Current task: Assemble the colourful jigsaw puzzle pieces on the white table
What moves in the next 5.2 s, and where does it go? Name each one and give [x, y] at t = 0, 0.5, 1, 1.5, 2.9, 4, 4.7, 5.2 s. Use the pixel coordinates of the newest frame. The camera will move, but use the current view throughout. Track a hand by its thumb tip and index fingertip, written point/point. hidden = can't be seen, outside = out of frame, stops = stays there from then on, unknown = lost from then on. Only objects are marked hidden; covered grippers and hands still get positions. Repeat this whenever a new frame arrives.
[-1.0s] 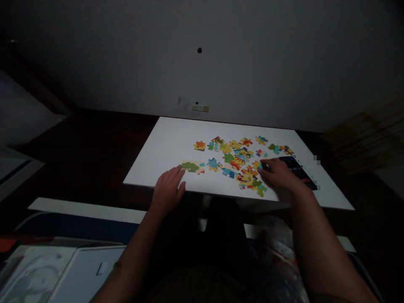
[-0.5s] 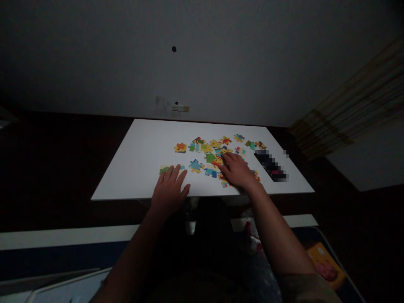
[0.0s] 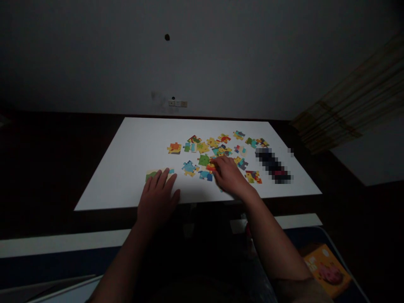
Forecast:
green and brown tree puzzle piece: [194, 140] [194, 140] [194, 140] [192, 137] [162, 191] [161, 194] [160, 195] [163, 193]
orange striped puzzle piece: [212, 166] [237, 153] [226, 152] hidden hidden hidden hidden hidden
left hand: [177, 191]/[177, 176] [177, 191]/[177, 176] [177, 191]/[177, 175] [176, 191]/[177, 175] [145, 209]/[142, 193] [162, 212]/[161, 200] [159, 215]/[152, 204] [162, 215]/[162, 199]
right hand: [217, 170]/[212, 163] [243, 152]/[239, 144] [232, 153]/[229, 150] [200, 142]/[190, 135] [167, 188]/[164, 182] [187, 180]/[184, 178] [186, 180]/[182, 180] [185, 183]/[181, 181]

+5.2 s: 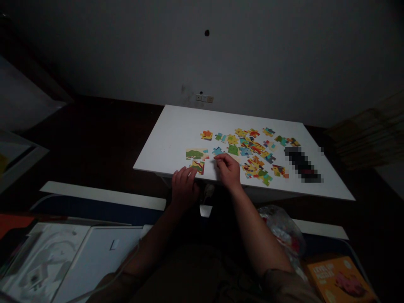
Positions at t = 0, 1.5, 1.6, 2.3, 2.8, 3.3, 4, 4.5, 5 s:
green and brown tree puzzle piece: [198, 167] [221, 165] stops
left hand: [195, 184]/[197, 171] [207, 161]/[209, 153] [207, 160]/[208, 152] [207, 160]/[206, 153] [206, 160]/[207, 153] [206, 160]/[207, 154] [206, 160]/[207, 153] [205, 160]/[206, 154] [205, 160]/[205, 150]
right hand: [220, 160]/[215, 159] [225, 177]/[225, 167] stops

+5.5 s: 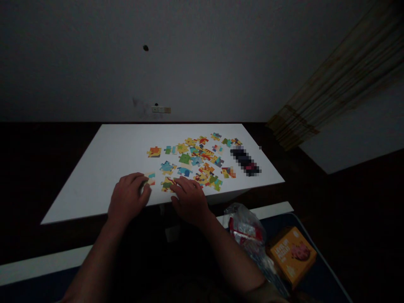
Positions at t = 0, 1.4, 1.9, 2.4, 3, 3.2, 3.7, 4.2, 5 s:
yellow and red puzzle piece: [229, 173] [229, 173] [229, 173] [229, 173] [227, 176] [229, 175] [206, 179] [123, 200] [125, 200]
left hand: [148, 186]/[148, 179] [148, 186]/[149, 179] [148, 186]/[149, 180] [146, 186]/[146, 175] [129, 210]/[135, 205] [130, 211]/[136, 206] [130, 213]/[134, 207] [119, 223]/[117, 206] [125, 221]/[126, 202]
right hand: [174, 198]/[170, 187] [175, 198]/[170, 187] [174, 198]/[169, 187] [180, 197]/[177, 184] [231, 182]/[226, 173] [230, 179]/[228, 171] [204, 185]/[209, 174] [127, 199]/[129, 191] [140, 194]/[134, 187]

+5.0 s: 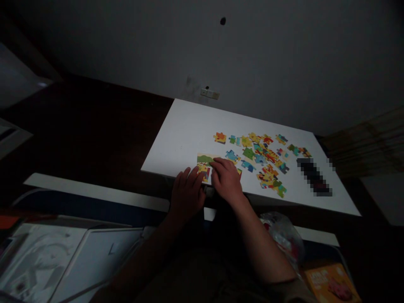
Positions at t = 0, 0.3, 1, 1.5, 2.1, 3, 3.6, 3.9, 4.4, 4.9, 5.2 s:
green and brown tree puzzle piece: [239, 173] [239, 173] [239, 173] [239, 173] [239, 173] [239, 173] [238, 170] [245, 171] [249, 168] [244, 164] [243, 162]
yellow and red puzzle piece: [204, 172] [204, 172] [204, 174] [206, 174] [214, 172] [297, 184] stops
left hand: [201, 189]/[205, 174] [204, 190]/[206, 174] [204, 187]/[200, 168] [201, 188]/[208, 165] [205, 184]/[208, 162] [225, 169]/[223, 156] [225, 168]/[223, 156] [223, 167]/[222, 156] [224, 167]/[222, 156] [224, 167]/[223, 156] [226, 168]/[227, 157]
right hand: [216, 171]/[210, 164] [216, 171]/[211, 163] [225, 176]/[219, 170] [204, 183]/[209, 169] [221, 178]/[222, 175] [306, 185]/[303, 181] [235, 193]/[232, 178] [245, 191]/[241, 180] [247, 188]/[245, 174] [243, 185]/[243, 171] [244, 185]/[244, 171]

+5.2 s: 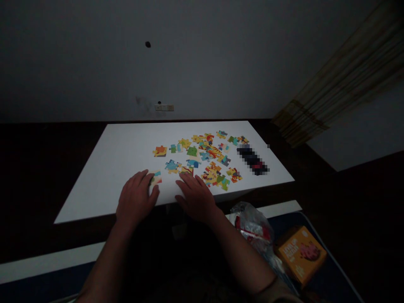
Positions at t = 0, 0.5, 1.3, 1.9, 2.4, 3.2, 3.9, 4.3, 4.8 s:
left hand: [157, 187]/[157, 174] [157, 188]/[157, 174] [157, 187]/[158, 172] [156, 187]/[157, 171] [155, 187]/[154, 175] [155, 187]/[155, 176] [153, 188]/[154, 178] [153, 189]/[153, 178] [147, 191]/[148, 179]
right hand: [178, 198]/[177, 183] [178, 198]/[177, 183] [179, 197]/[179, 182] [179, 198]/[178, 183] [178, 198]/[178, 182] [178, 198]/[176, 183] [178, 198]/[175, 183] [177, 197]/[174, 184] [186, 182]/[182, 171]

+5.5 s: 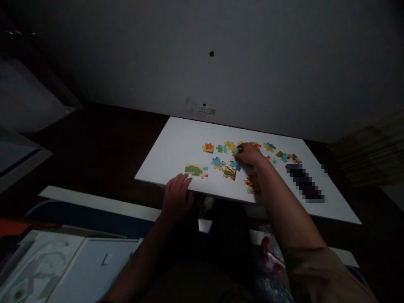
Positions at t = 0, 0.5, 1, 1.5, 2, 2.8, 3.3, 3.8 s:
plain green puzzle piece: [238, 151] [214, 174] [202, 179] [189, 178] [196, 178] [230, 178] [227, 184] [227, 184]
left hand: [191, 193]/[193, 180] [194, 193]/[195, 176] [187, 193]/[189, 175] [184, 194]/[186, 175] [185, 192]/[188, 174] [198, 185]/[198, 172] [197, 186]/[196, 173] [195, 187]/[194, 174]
right hand: [238, 154]/[238, 149] [217, 172]/[219, 166] [203, 178]/[206, 172] [193, 174]/[196, 173] [202, 176]/[201, 175] [235, 180]/[235, 176] [230, 173]/[235, 172] [229, 173]/[237, 169]

